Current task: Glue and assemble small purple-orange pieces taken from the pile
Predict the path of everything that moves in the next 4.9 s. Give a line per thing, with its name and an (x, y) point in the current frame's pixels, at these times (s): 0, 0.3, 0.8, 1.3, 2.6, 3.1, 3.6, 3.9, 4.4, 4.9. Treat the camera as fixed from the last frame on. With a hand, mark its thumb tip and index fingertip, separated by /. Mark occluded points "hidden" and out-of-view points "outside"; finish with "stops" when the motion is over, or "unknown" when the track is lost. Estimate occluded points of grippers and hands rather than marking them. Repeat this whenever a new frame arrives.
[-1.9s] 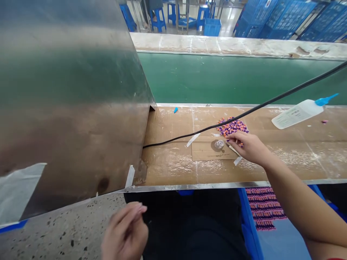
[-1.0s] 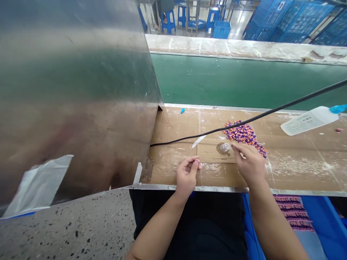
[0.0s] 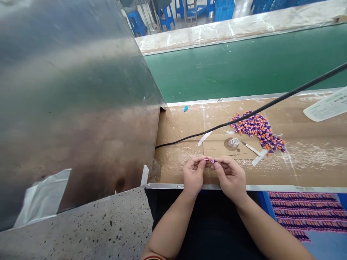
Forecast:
small purple-orange piece: (213, 160) (211, 160) (205, 158) (205, 157) (209, 158) (209, 158) (209, 158) (216, 160) outside (313, 234)
small pink piece: (207, 159) (202, 156) (202, 156) (203, 157) (206, 157) (206, 158) (207, 158) (213, 160) outside hidden
left hand: (205, 159)/(206, 159) (202, 157)/(201, 156) (202, 158)/(200, 157) (204, 158)/(202, 157) (202, 162)/(207, 159) (202, 162)/(207, 160) (202, 162)/(206, 158) (201, 160)/(205, 157) (200, 155)/(200, 156) (200, 155)/(200, 157)
right hand: (216, 162)/(212, 161) (214, 161)/(211, 160) (208, 159)/(202, 157) (208, 159)/(204, 158) (211, 160)/(208, 160) (211, 160)/(208, 160) (211, 160)/(208, 160) (218, 163)/(218, 162) outside (308, 231)/(310, 236)

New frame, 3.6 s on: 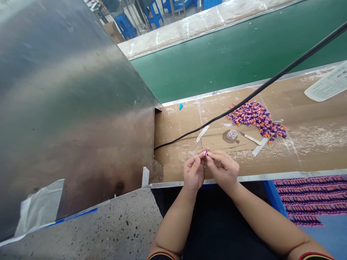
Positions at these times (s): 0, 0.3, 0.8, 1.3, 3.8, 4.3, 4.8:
small purple-orange piece: (207, 154) (213, 155) outside (325, 219) hidden hidden hidden
small pink piece: (204, 154) (211, 155) outside hidden hidden hidden hidden
small purple-orange piece: hidden hidden hidden hidden (226, 115) (237, 129) (233, 132)
left hand: (200, 158)/(204, 154) (198, 156)/(203, 153) (197, 151)/(199, 153) (198, 151)/(199, 153) unknown
right hand: (209, 155)/(206, 156) (216, 157)/(215, 156) outside (320, 216)/(323, 220) (227, 113)/(224, 116) (241, 128)/(238, 130) (236, 132)/(233, 134)

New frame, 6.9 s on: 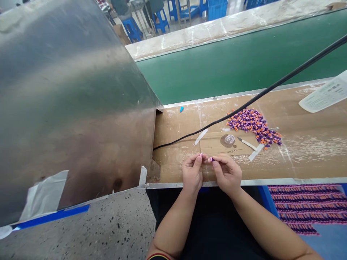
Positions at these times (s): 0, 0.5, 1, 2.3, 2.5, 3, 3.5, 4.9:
small purple-orange piece: (211, 159) (209, 158) (209, 158) (211, 158) (212, 157) (213, 158) (213, 158) (230, 166)
small pink piece: (202, 155) (206, 158) (207, 158) (208, 157) (209, 157) (210, 158) (210, 158) (228, 167)
left hand: (202, 157)/(203, 156) (204, 157)/(206, 158) (205, 158)/(207, 158) (208, 159)/(209, 158) (206, 162)/(210, 159) (206, 164)/(211, 159) (206, 164)/(210, 159) (161, 198)/(168, 200)
right hand: (214, 161)/(211, 160) (211, 160)/(207, 159) (211, 160)/(209, 160) (212, 159)/(209, 160) (213, 159)/(210, 159) (215, 159)/(212, 160) (215, 160)/(212, 160) (236, 166)/(223, 160)

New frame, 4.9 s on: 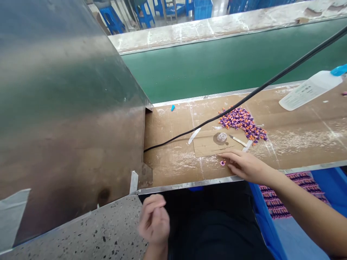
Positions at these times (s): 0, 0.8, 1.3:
left hand: (156, 204)/(163, 205) (81, 231)/(84, 235) (81, 226)/(82, 227)
right hand: (229, 163)/(217, 158) (223, 161)/(223, 164) (222, 161)/(223, 165)

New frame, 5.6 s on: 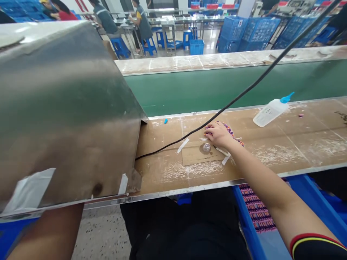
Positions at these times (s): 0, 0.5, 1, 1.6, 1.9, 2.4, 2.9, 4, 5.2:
small purple-orange piece: hidden (209, 138) (210, 136) (210, 143) (208, 144) (226, 134) (210, 145) (190, 164) (187, 163)
right hand: (206, 134)/(204, 135) (207, 130)/(206, 131) (210, 134)/(212, 136) (211, 143)/(210, 145) (211, 145)/(208, 148) (225, 136)/(225, 136) (221, 144)/(218, 142) (191, 165)/(189, 165) (188, 165)/(186, 166)

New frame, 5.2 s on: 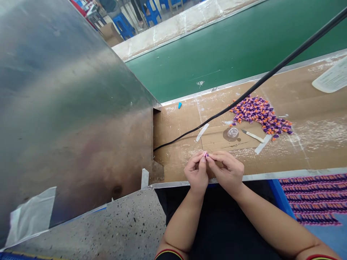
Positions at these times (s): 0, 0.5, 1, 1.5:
left hand: (203, 156)/(205, 155) (208, 163)/(210, 157) (211, 164)/(212, 158) (210, 165)/(213, 159)
right hand: (209, 157)/(207, 158) (214, 159)/(212, 161) (215, 160)/(213, 162) (215, 161)/(214, 163)

